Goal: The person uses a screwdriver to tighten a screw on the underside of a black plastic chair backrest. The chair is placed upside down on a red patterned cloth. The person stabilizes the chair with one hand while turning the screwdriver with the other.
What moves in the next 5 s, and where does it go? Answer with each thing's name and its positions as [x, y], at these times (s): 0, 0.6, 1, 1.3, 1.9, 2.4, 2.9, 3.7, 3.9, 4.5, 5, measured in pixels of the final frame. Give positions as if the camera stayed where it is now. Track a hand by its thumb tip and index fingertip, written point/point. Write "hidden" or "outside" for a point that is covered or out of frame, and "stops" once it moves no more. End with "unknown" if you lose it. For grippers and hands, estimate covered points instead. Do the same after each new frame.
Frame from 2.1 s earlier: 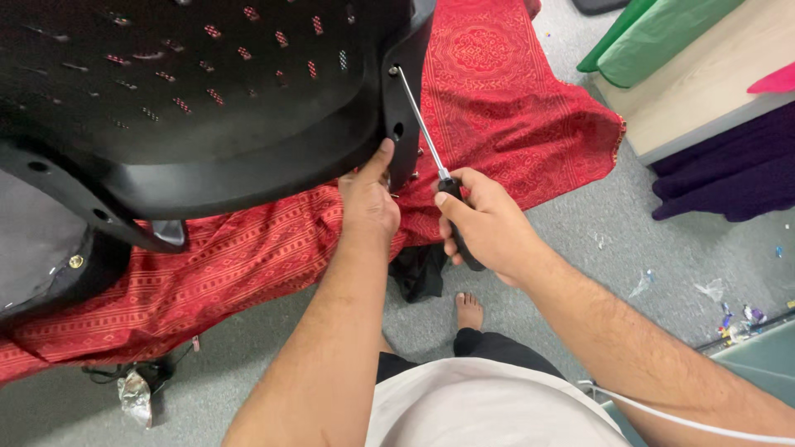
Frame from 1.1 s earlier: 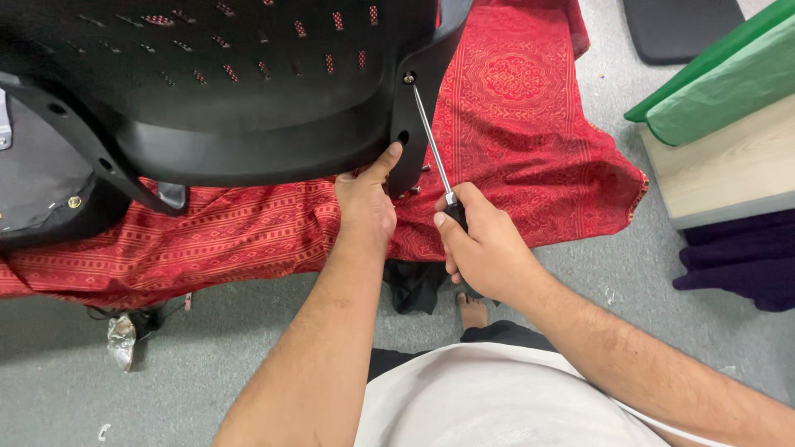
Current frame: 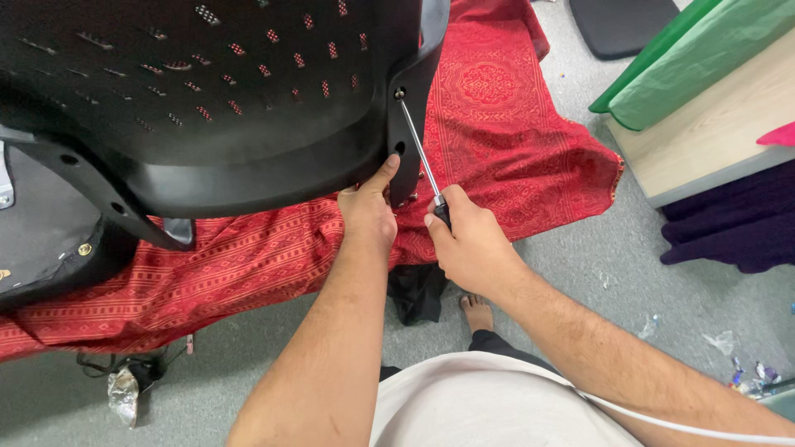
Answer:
left hand: [395, 161]/[373, 150] [402, 160]/[379, 151] [399, 160]/[379, 156] [397, 161]/[381, 163] [394, 162]/[373, 158] [395, 163]/[377, 167] [396, 166]/[377, 164] [395, 169]/[376, 164] [395, 168]/[377, 164] [396, 168]/[377, 164] [395, 172]/[372, 158]
right hand: [430, 217]/[436, 215] [427, 217]/[435, 219] [431, 199]/[427, 209] [420, 209]/[413, 212] [425, 214]/[441, 204] [421, 208]/[428, 208] [438, 209]/[445, 206] [445, 199]/[429, 209] [434, 212]/[439, 205] [447, 201]/[435, 211] [435, 213]/[434, 215]

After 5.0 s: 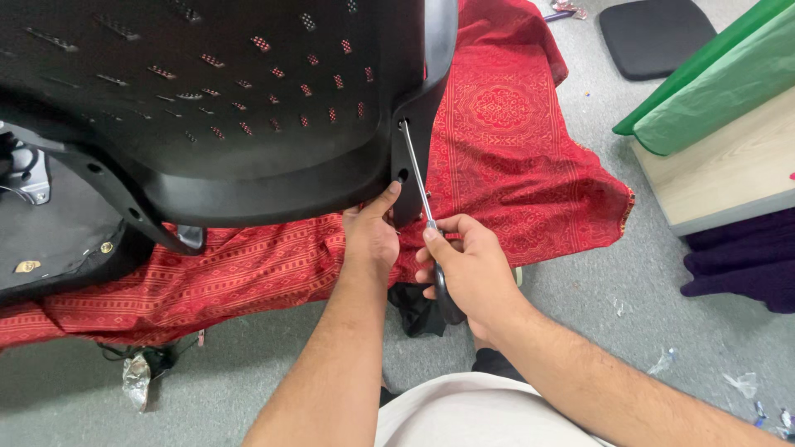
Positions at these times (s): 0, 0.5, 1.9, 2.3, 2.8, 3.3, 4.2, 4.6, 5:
right hand: [428, 234]/[427, 236] [425, 235]/[426, 238] [429, 246]/[430, 237] [430, 240]/[430, 235] [430, 237]/[426, 235] [434, 237]/[431, 234] [427, 227]/[415, 226] [438, 212]/[426, 220] [428, 215]/[415, 223]

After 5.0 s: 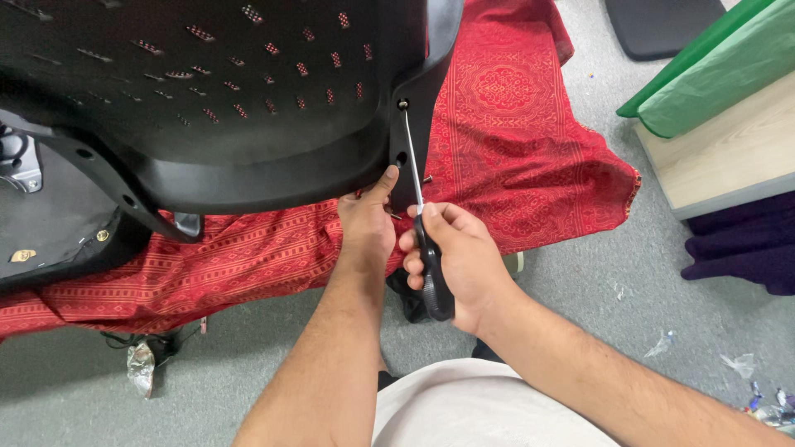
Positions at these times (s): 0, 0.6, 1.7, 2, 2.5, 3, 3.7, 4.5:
right hand: [428, 207]/[414, 216] [433, 205]/[408, 211] [424, 226]/[423, 218] [428, 223]/[423, 220] [426, 222]/[426, 221] [425, 220]/[423, 220] [426, 223]/[426, 229] [428, 224]/[417, 229]

